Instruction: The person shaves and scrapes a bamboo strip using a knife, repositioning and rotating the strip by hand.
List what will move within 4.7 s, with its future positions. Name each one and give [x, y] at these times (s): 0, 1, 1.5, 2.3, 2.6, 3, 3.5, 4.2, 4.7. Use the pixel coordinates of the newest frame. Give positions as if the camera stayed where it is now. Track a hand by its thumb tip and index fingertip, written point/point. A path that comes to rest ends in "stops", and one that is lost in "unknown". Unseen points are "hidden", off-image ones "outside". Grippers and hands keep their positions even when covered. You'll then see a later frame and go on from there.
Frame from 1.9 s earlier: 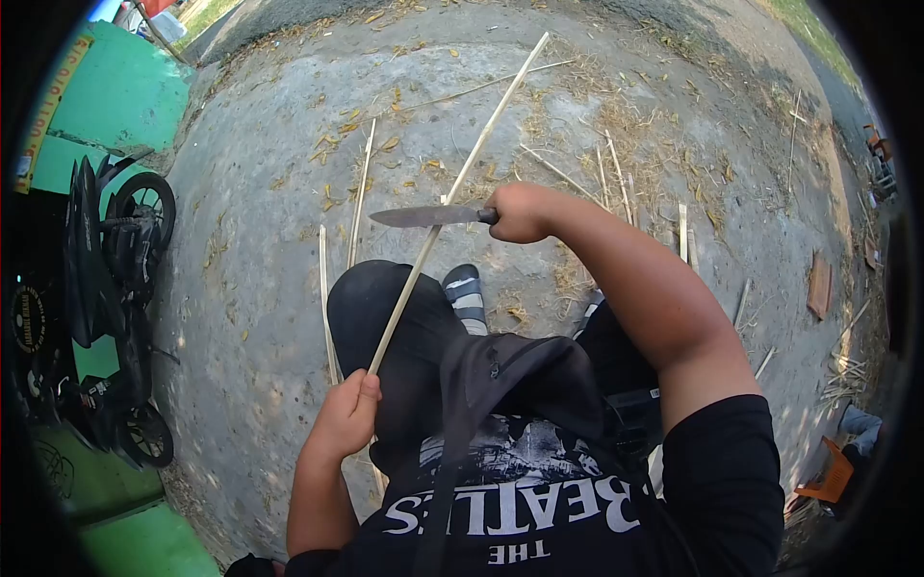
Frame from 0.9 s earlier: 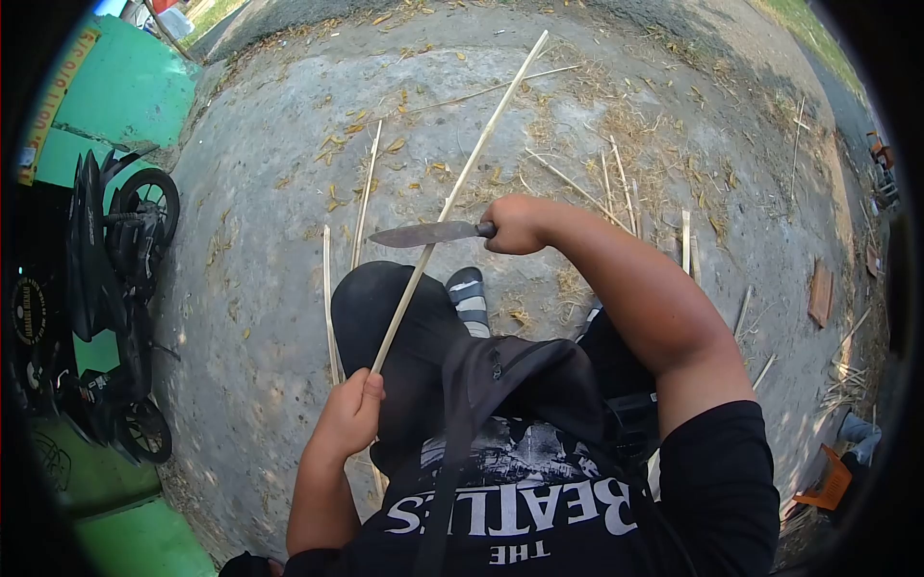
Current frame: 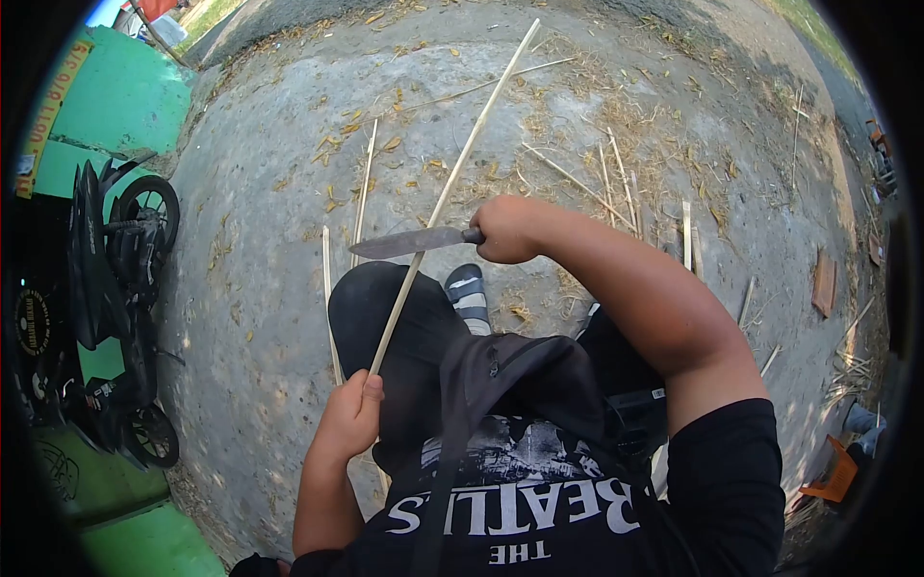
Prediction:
long flat bamboo strip: [423, 245] [434, 211] [457, 222] [438, 238] [438, 239] [433, 247] [443, 241] stops
large knife with dark handle: [432, 239] [494, 107] [518, 102] [448, 217] [435, 250] [440, 229] [459, 208] stops
left hand: [376, 377]/[375, 399] [374, 363]/[389, 383] [392, 426]/[361, 397] [377, 424]/[386, 439] [382, 425]/[382, 439] [390, 421]/[380, 436] stops
right hand: [492, 244]/[492, 240] [473, 161]/[477, 177] [480, 140]/[486, 160] [498, 232]/[502, 224] [490, 252]/[496, 246] [494, 242]/[498, 238] [506, 223]/[511, 220] [512, 224]/[519, 221] [505, 229]/[514, 228]

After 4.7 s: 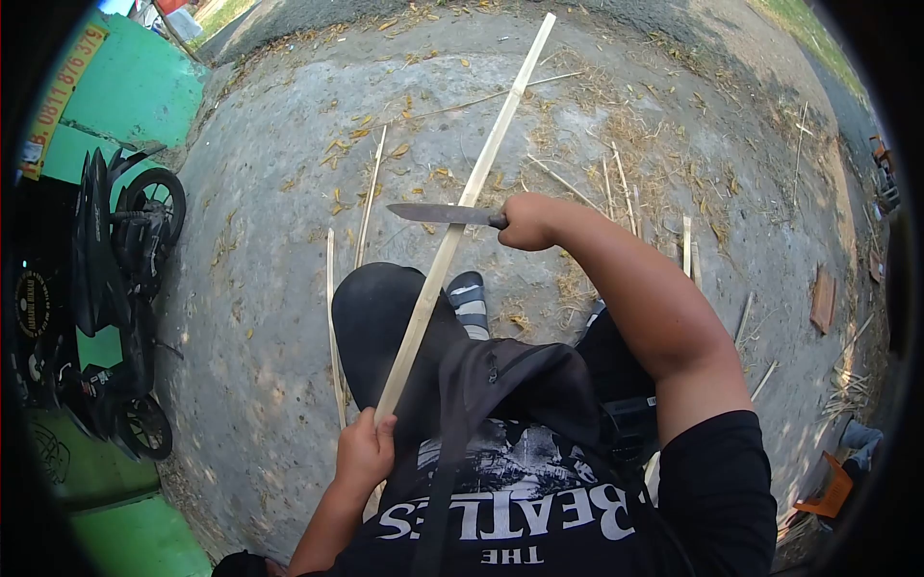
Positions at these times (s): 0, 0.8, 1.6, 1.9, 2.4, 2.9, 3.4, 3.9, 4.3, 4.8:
long flat bamboo strip: [449, 247] [454, 244] [456, 246] [451, 242] [459, 243] [452, 242] [460, 242] [473, 251] [438, 239] [409, 235]
large knife with dark handle: [461, 215] [471, 205] [461, 221] [470, 197] [450, 245] [468, 193] [485, 181] [497, 180] [457, 190] [404, 249]
left hand: [392, 416]/[379, 429] [392, 416]/[379, 429] [391, 417]/[379, 429] [392, 417]/[380, 427] [391, 416]/[379, 427] [391, 415]/[379, 426] [392, 415]/[379, 426] [390, 417]/[376, 431] [381, 412]/[375, 422] [375, 394]/[363, 399]
right hand: [507, 237]/[516, 236] [516, 230]/[522, 228] [516, 235]/[519, 233] [516, 225]/[526, 225] [505, 253]/[507, 249] [516, 218]/[521, 216] [532, 211]/[541, 213] [541, 211]/[552, 216] [499, 225]/[509, 207] [449, 260]/[456, 241]

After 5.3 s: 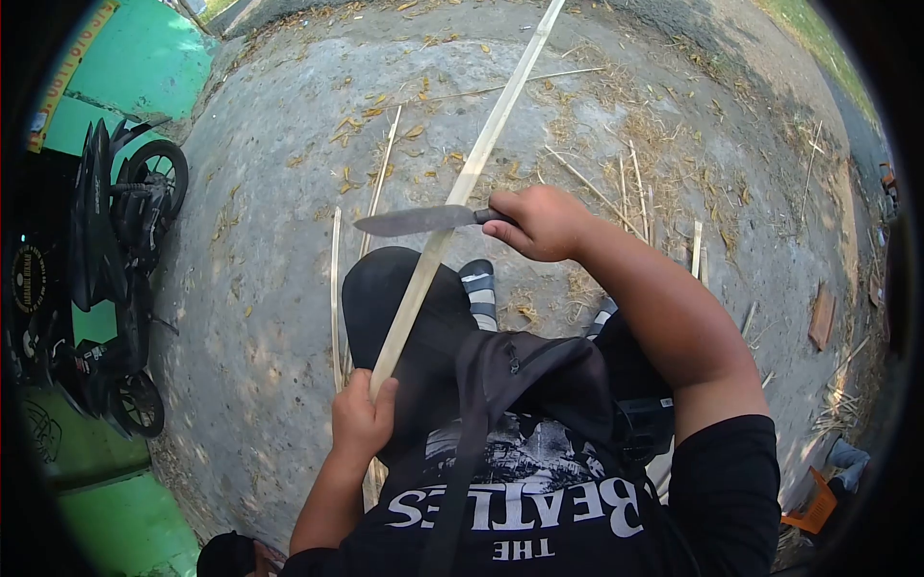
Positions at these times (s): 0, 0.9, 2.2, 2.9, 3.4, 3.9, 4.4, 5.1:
long flat bamboo strip: [442, 232] [425, 225] [413, 229] [418, 237] [420, 240] [425, 232] [422, 228] [427, 221]
large knife with dark handle: [443, 218] [453, 192] [442, 212] [443, 217] [440, 218] [457, 189] [454, 182] [450, 200]
right hand: [487, 231]/[507, 218] [488, 211]/[508, 210] [481, 228]/[501, 223] [482, 235]/[502, 224] [482, 228]/[502, 224] [491, 205]/[514, 204] [490, 211]/[512, 210] [491, 224]/[510, 213]

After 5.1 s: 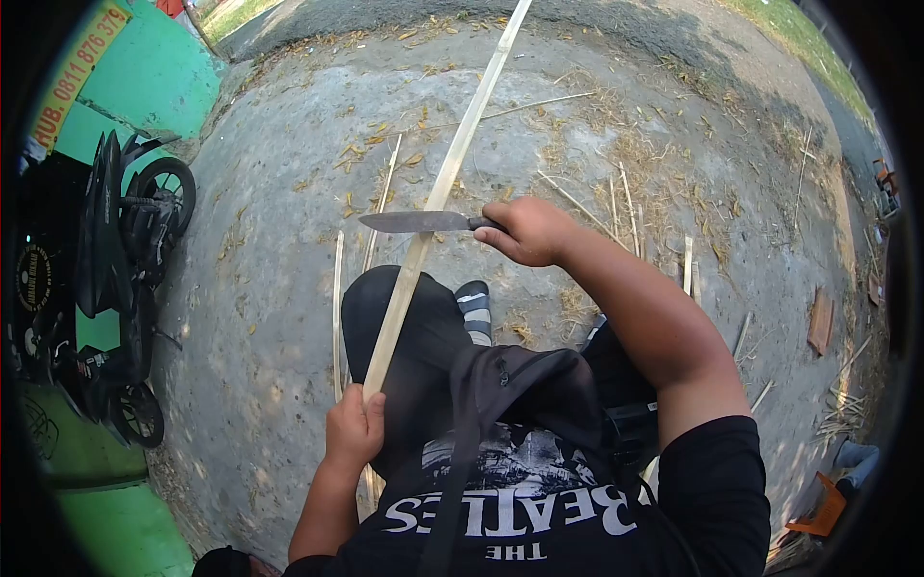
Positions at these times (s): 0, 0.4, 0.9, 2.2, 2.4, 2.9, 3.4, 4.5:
long flat bamboo strip: [422, 241] [415, 244] [420, 245] [423, 237] [419, 242] [424, 239] [418, 236] [457, 238]
large knife with dark handle: [442, 221] [434, 226] [451, 218] [427, 246] [455, 197] [442, 215] [464, 178] [442, 241]
left hand: [381, 395]/[368, 401] [380, 395]/[367, 401] [378, 393]/[366, 402] [379, 389]/[367, 395] [377, 390]/[364, 395] [380, 389]/[367, 393] [377, 395]/[366, 398] [365, 386]/[357, 374]
right hand: [478, 241]/[497, 232] [469, 240]/[490, 236] [483, 230]/[506, 227] [462, 260]/[487, 251] [480, 216]/[502, 219] [478, 231]/[498, 227] [494, 207]/[515, 209] [477, 251]/[495, 239]

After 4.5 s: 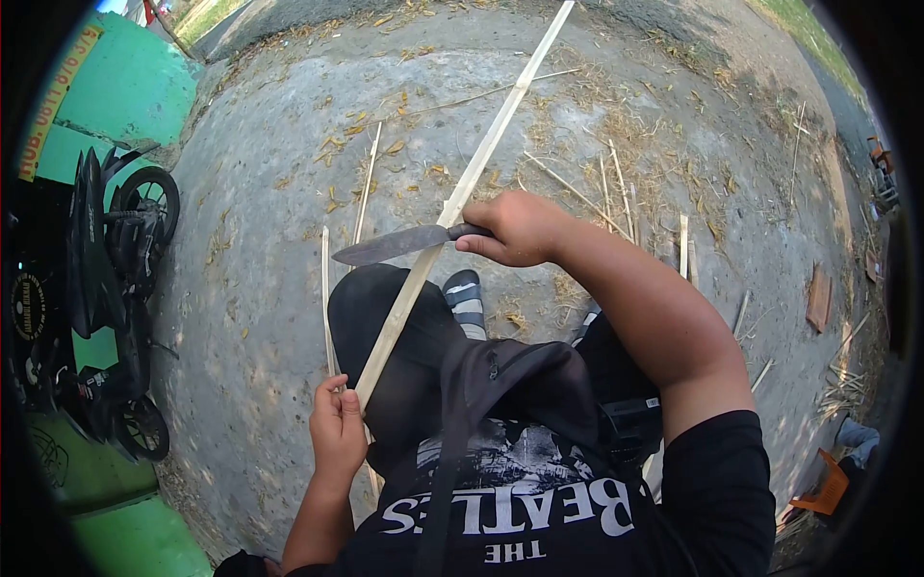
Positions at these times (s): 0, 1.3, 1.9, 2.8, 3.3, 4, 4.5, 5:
long flat bamboo strip: [440, 232] [391, 247] [396, 243] [396, 245] [406, 250] [410, 238] stops
large knife with dark handle: [423, 238] [414, 231] [408, 261] [413, 223] [416, 230] [415, 217] [439, 193] [418, 246]
left hand: [355, 394]/[347, 381] [369, 385]/[356, 404] [372, 380]/[358, 400] [374, 379]/[357, 400] [375, 382]/[359, 400] [369, 385]/[358, 400] [367, 398]/[355, 404] [369, 392]/[366, 396]
right hand: [461, 248]/[480, 232] [447, 244]/[475, 235] [443, 271]/[471, 253] [446, 242]/[473, 235] [452, 242]/[480, 230] [455, 233]/[480, 224] [477, 207]/[502, 203] [454, 258]/[480, 242]

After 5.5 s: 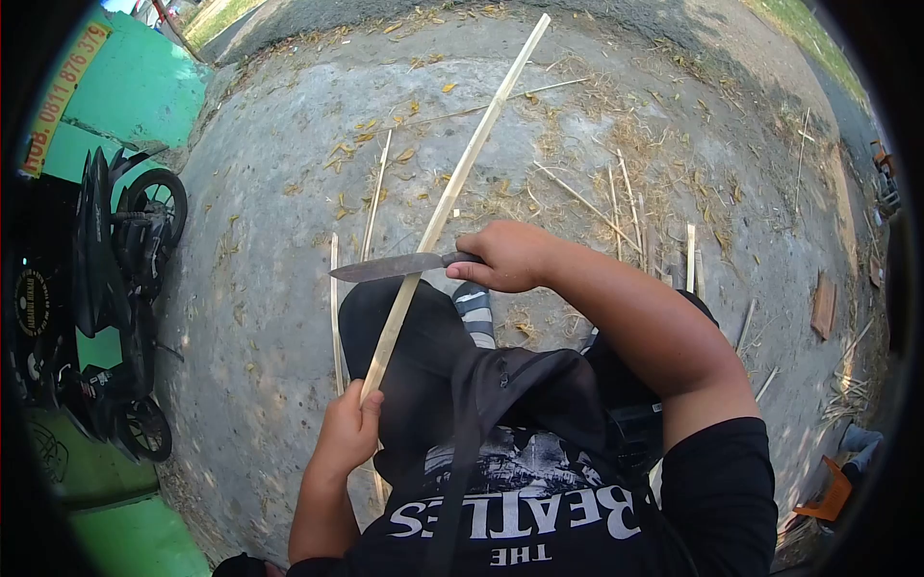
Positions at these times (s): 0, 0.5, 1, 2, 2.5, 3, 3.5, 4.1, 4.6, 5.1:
large knife with dark handle: [417, 263] [451, 204] [465, 205] [416, 257] [422, 252] [424, 255] [445, 217] [427, 248] [446, 203] [434, 245]
right hand: [451, 273]/[477, 263] [476, 229]/[498, 230] [489, 224]/[514, 225] [450, 267]/[478, 257] [454, 267]/[478, 253] [460, 264]/[487, 255] [474, 240]/[499, 237] [462, 266]/[485, 259] [472, 232]/[502, 231] [471, 260]/[491, 248]

